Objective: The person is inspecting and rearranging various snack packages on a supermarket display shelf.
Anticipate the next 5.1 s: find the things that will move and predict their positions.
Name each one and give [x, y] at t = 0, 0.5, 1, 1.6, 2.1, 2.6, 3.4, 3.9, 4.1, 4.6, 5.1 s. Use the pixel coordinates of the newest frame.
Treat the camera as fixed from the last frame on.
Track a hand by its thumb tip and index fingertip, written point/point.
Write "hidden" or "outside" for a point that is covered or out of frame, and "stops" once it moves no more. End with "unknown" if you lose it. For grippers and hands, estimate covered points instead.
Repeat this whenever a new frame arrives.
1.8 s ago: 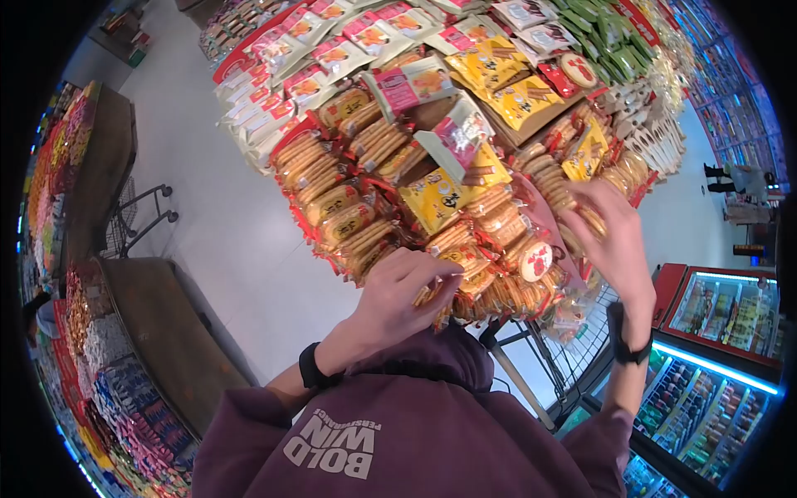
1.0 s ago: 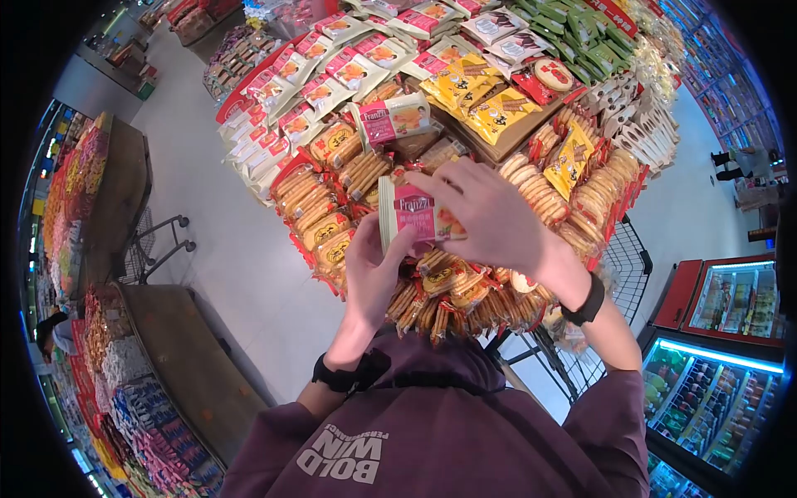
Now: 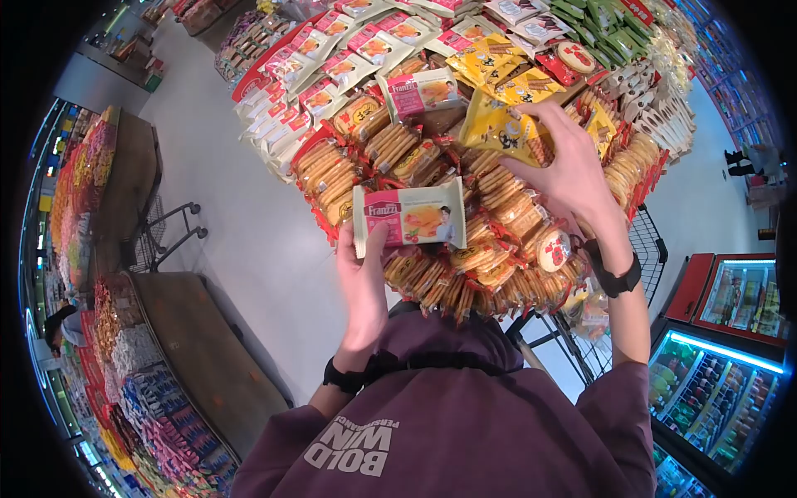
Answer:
pink and cream Franzzi cookie pack: [410, 217] [457, 169] [475, 162] stops
yellow wafer roll packet: [502, 128] [499, 159] [456, 220] [466, 219] [459, 227] [458, 233] [450, 238] [449, 234] [451, 234] [455, 233] [451, 219]
left hand: [377, 226]/[380, 215] [445, 217]/[422, 186] [429, 215]/[426, 210] [451, 242]/[437, 207] [440, 242]/[430, 210] [437, 246]/[429, 213] [447, 260]/[439, 231] [443, 251]/[427, 229] [443, 256]/[425, 234] [444, 253]/[429, 230] [455, 254]/[449, 221]
right hand: [510, 160]/[525, 112] [488, 190]/[523, 142] [465, 237]/[474, 187] [486, 237]/[490, 202] [479, 248]/[487, 211] [475, 258]/[486, 251] [471, 272]/[484, 236] [462, 276]/[469, 232] [471, 270]/[453, 243] [470, 267]/[451, 242] [471, 273]/[490, 229]

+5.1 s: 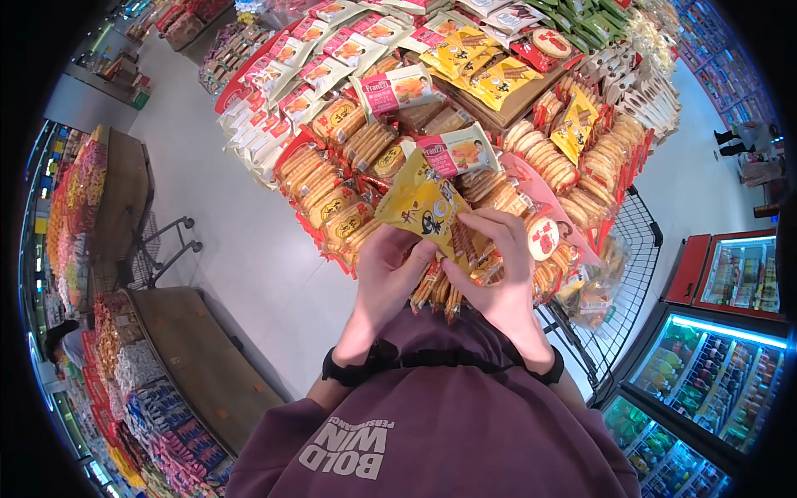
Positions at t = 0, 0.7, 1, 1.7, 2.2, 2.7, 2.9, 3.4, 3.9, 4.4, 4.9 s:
yellow wafer roll packet: [428, 212] [444, 236] [500, 93] [495, 69] [491, 83] [507, 73] [500, 71] stops
yellow wafer roll packet: [574, 123] [574, 123] [574, 123] [574, 123] [574, 123] [574, 123] [574, 123] [562, 135] [552, 108] [422, 215] [403, 211]
left hand: [434, 247]/[427, 214] [460, 271]/[426, 208] [427, 258]/[411, 219] [419, 250]/[418, 230] [406, 267]/[405, 248] [415, 260]/[414, 242] [424, 261]/[423, 241] [412, 267]/[411, 249] [429, 263]/[427, 242] [413, 230]/[399, 216] [390, 238]/[387, 211]
right hand: [452, 264]/[467, 218] [496, 241]/[469, 204] [539, 93]/[505, 71] [500, 55]/[484, 37] [449, 70]/[452, 40] [518, 53]/[551, 48] [501, 77]/[529, 59] [591, 129]/[570, 104] [563, 151]/[574, 102] [443, 212]/[436, 187] [434, 221]/[445, 207]

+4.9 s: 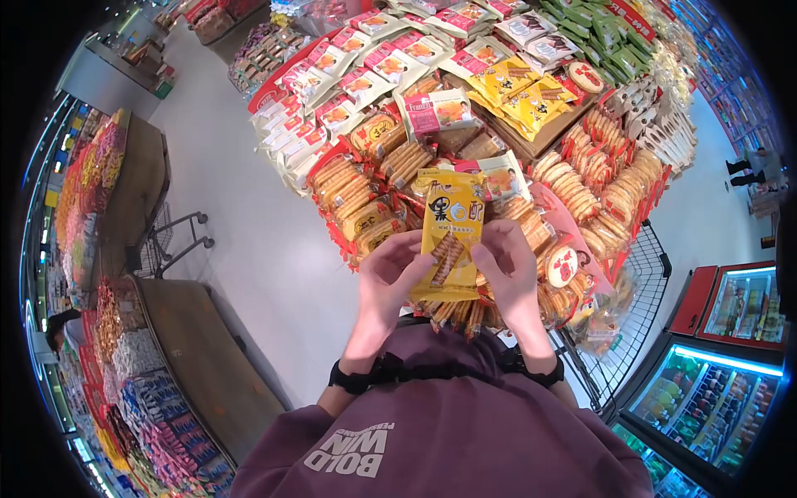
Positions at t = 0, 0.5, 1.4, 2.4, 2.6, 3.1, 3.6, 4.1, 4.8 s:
yellow wafer roll packet: [450, 234] [430, 245] [437, 243] [457, 248] [444, 230] [435, 245] [466, 221] [507, 70] [515, 72]
left hand: [429, 257]/[426, 231] [405, 265]/[409, 240] [413, 264]/[415, 239] [439, 279]/[440, 259] [437, 280]/[428, 240] [429, 266]/[418, 235] [443, 297]/[438, 255] [437, 291]/[436, 270] [437, 286]/[437, 269]
right hand: [472, 245]/[482, 233] [453, 261]/[461, 258] [458, 253]/[467, 244] [471, 251]/[440, 251] [442, 266]/[465, 218] [448, 277]/[460, 228] [512, 228]/[482, 188] [540, 72]/[513, 45] [507, 129]/[488, 100]

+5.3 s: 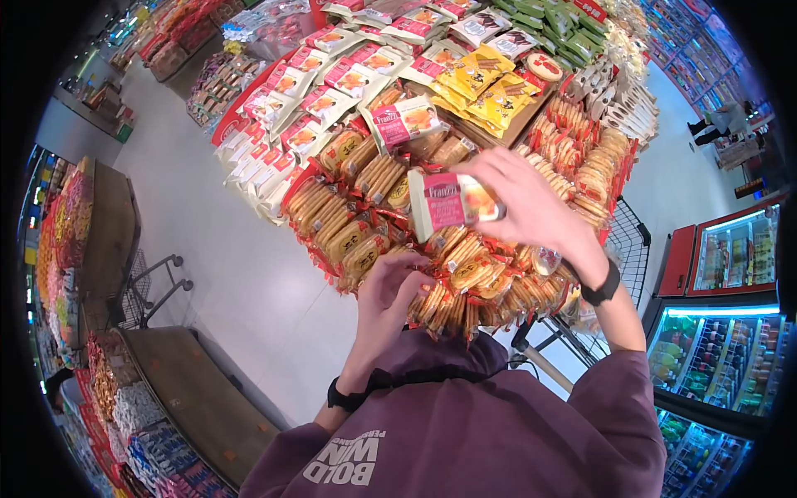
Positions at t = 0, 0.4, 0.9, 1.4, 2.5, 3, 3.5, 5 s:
pink and cream Franzzi cookie pack: [456, 202] [424, 244] [447, 261] [445, 244] [243, 223] [276, 192] [283, 186] [275, 192]
left hand: [415, 272]/[419, 255] [399, 259]/[397, 243] [430, 267]/[420, 234] [427, 280]/[406, 248] [246, 249]/[254, 242] [266, 216]/[278, 209] [272, 211]/[281, 202] [256, 206]/[276, 202]
right hand: [481, 222]/[462, 171] [455, 256]/[477, 193] [477, 277]/[478, 236] [473, 251]/[476, 210] [269, 234]/[299, 199] [307, 204]/[341, 162] [304, 216]/[340, 155] [293, 228]/[306, 172]

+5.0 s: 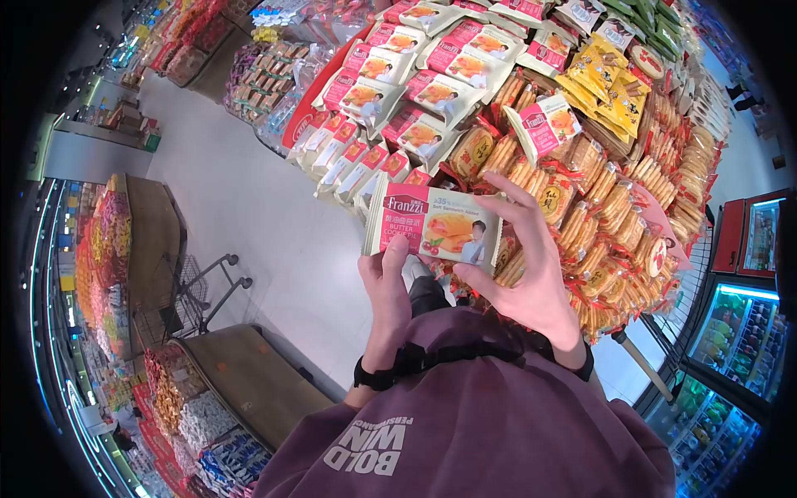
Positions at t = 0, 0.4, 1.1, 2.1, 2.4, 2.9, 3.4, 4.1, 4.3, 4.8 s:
pink and cream Franzzi cookie pack: [433, 224] [437, 225] [411, 200] [427, 124] [425, 125] [419, 128] stops
pink and cream Franzzi cookie pack: [544, 126] [544, 126] [544, 126] [544, 126] [544, 126] [537, 129] [496, 199] [471, 250] [467, 261] [458, 259]
left hand: [393, 235]/[411, 225] [423, 243]/[431, 237] [379, 214]/[394, 208] [446, 149]/[432, 120] [426, 148]/[416, 124] [437, 254]/[453, 237] [449, 259]/[447, 224] [465, 275]/[450, 234] [461, 284]/[447, 240] [446, 278]/[432, 232]
right hand: [462, 268]/[481, 201] [470, 273]/[485, 217] [478, 285]/[497, 214] [514, 276]/[527, 222] [517, 278]/[526, 227] [572, 135]/[547, 101] [522, 235]/[504, 172] [507, 267]/[516, 214] [509, 270]/[503, 234] [500, 276]/[516, 228]

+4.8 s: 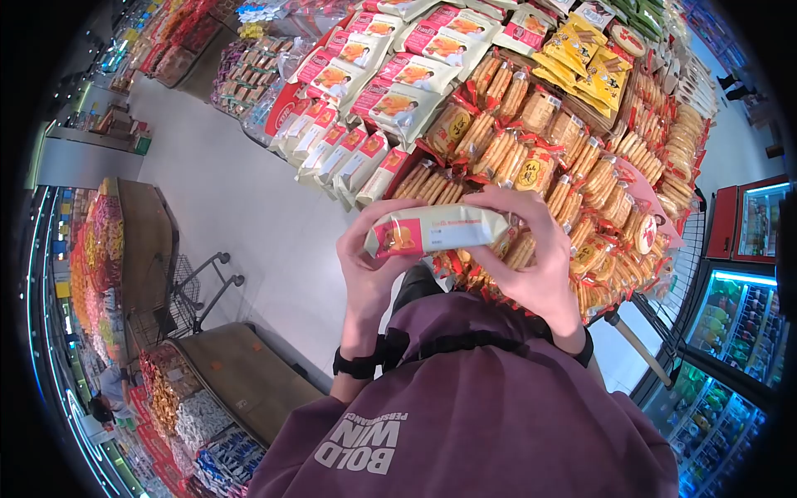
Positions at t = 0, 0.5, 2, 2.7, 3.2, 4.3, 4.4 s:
pink and cream Franzzi cookie pack: [435, 232] [443, 232] [449, 230] [441, 210] [450, 210] [459, 190] [459, 191]
left hand: [422, 249]/[407, 204] [432, 230]/[407, 183] [422, 242]/[410, 193] [425, 224]/[408, 192] [411, 209]/[432, 200] stops
right hand: [476, 244]/[488, 191] [453, 272]/[467, 197] [467, 268]/[472, 208] [470, 245]/[502, 165] [480, 228]/[510, 159] [494, 211]/[522, 159] [496, 213]/[522, 159]

